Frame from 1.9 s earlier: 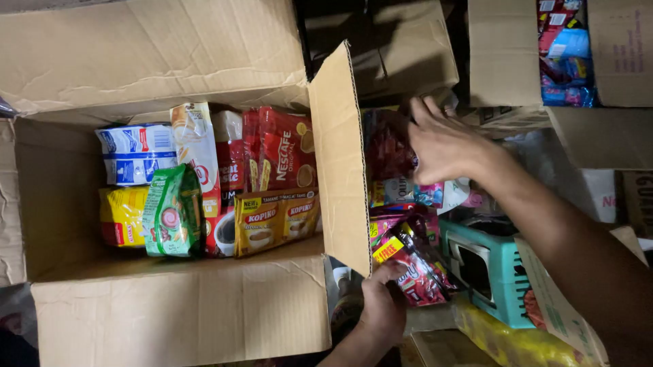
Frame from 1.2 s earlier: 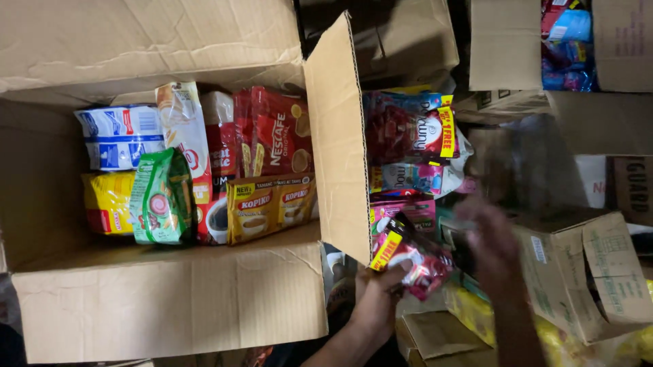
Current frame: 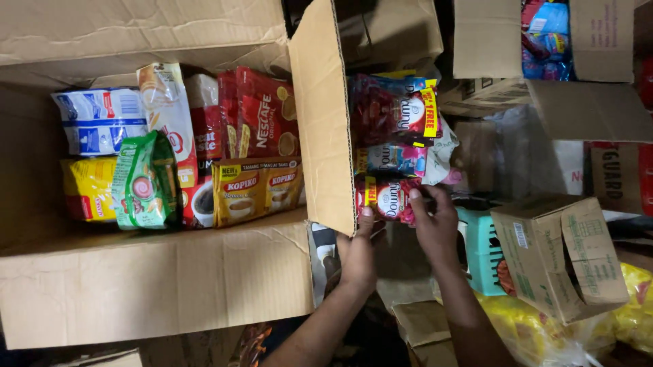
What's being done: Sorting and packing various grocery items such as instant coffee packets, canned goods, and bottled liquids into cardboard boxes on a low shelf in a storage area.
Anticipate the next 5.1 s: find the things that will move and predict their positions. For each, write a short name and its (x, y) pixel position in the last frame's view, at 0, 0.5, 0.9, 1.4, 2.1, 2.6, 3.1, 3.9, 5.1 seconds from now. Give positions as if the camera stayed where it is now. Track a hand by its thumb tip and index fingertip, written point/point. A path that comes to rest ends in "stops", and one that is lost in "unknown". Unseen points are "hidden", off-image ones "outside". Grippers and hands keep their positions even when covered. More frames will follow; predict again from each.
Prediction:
red Downy sachet bundle: (392, 200) (386, 201) (387, 200) (351, 205) stops
left hand: (366, 211)/(363, 207) (368, 216)/(364, 211) (367, 216)/(357, 206) (371, 270)/(358, 252) outside/(245, 360) outside outside outside outside
right hand: (415, 193)/(421, 190) (399, 220)/(419, 196) (397, 221)/(415, 197) (423, 237)/(442, 217) (357, 280)/(356, 270) (266, 338)/(265, 324) outside outside outside

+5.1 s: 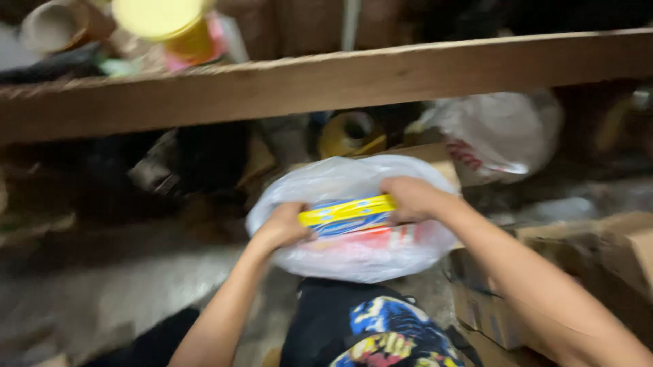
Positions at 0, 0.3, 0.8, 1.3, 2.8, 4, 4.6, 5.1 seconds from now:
yellow and blue Champion detergent bars: (347, 215) (338, 226) (324, 216) (555, 204) outside outside outside outside
left hand: (310, 237)/(307, 213) (315, 256)/(309, 226) (286, 239)/(300, 220) (485, 305)/(473, 246) outside outside outside outside
right hand: (390, 226)/(383, 199) (395, 228)/(388, 203) (405, 301)/(400, 255) (582, 233)/(563, 211) outside outside outside outside

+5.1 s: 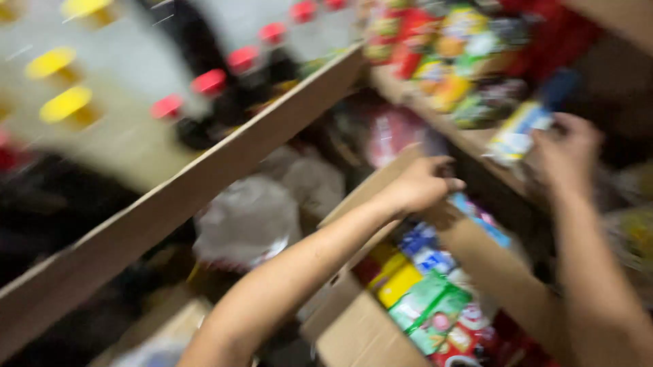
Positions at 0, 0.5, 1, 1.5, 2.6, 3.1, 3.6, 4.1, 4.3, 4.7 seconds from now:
pink Tops Family Care detergent bars: hidden outside outside outside outside outside outside outside outside (602, 261)
left hand: (459, 185)/(452, 167) outside/(182, 339) outside outside outside outside outside/(46, 328) (287, 241)/(342, 261) (384, 213)/(440, 241) (585, 195)/(619, 220)
right hand: (534, 135)/(548, 121) (272, 285)/(271, 259) outside outside/(140, 363) outside outside outside outside outside/(443, 350) (607, 290)/(615, 265)

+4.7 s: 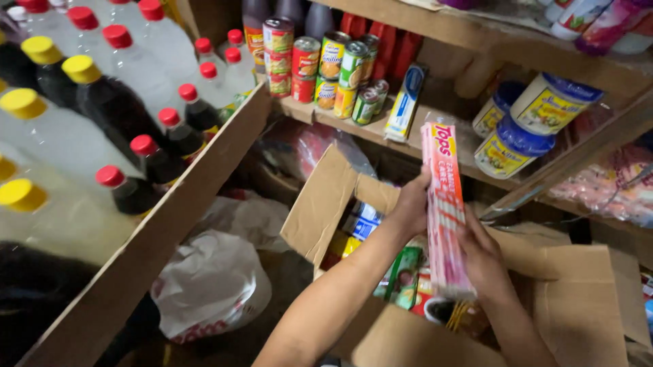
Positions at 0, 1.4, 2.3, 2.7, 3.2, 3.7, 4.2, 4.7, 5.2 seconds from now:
pink Tops Family Care detergent bars: (447, 209) (428, 117) (434, 93) stops
left hand: (425, 165)/(452, 174) (415, 151)/(418, 153) (390, 175)/(398, 174) (289, 347)/(287, 321) outside outside outside outside outside
right hand: (461, 229)/(461, 208) (431, 125)/(430, 119) (414, 147)/(417, 140) (296, 263)/(286, 250) outside outside outside outside outside

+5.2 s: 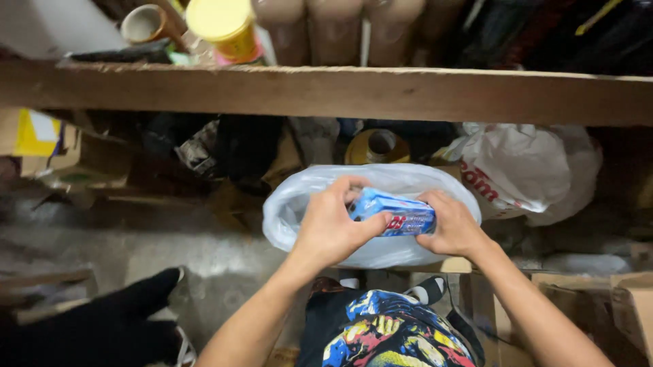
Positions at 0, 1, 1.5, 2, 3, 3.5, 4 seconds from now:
blue Tops Royal Blue detergent bars: (393, 214) outside outside outside outside outside outside
left hand: (387, 219)/(367, 190) outside outside outside outside outside outside
right hand: (419, 237)/(416, 204) outside outside outside outside outside outside

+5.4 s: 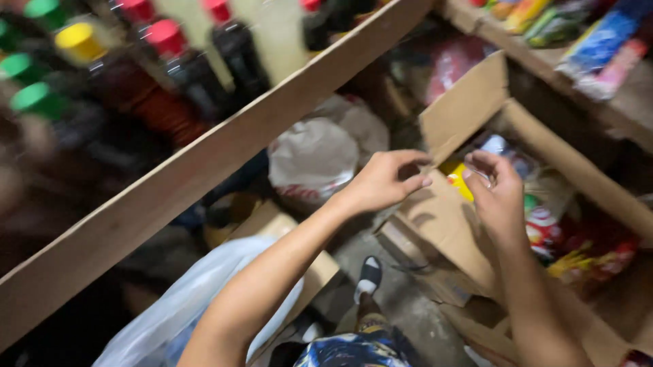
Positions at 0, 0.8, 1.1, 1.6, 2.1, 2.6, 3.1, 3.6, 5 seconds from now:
green and white Champion detergent bars: hidden outside outside outside outside outside outside hidden (633, 231)
left hand: (427, 182)/(428, 159) outside/(134, 343) outside/(122, 360) outside outside/(115, 362) outside/(105, 361) outside outside (622, 174)/(612, 170)
right hand: (467, 174)/(475, 157) (192, 322)/(189, 307) (191, 317)/(186, 306) (251, 315)/(244, 297) (226, 315)/(224, 301) (211, 337)/(209, 320) outside/(187, 361) (229, 333)/(230, 329) (593, 289)/(607, 259)

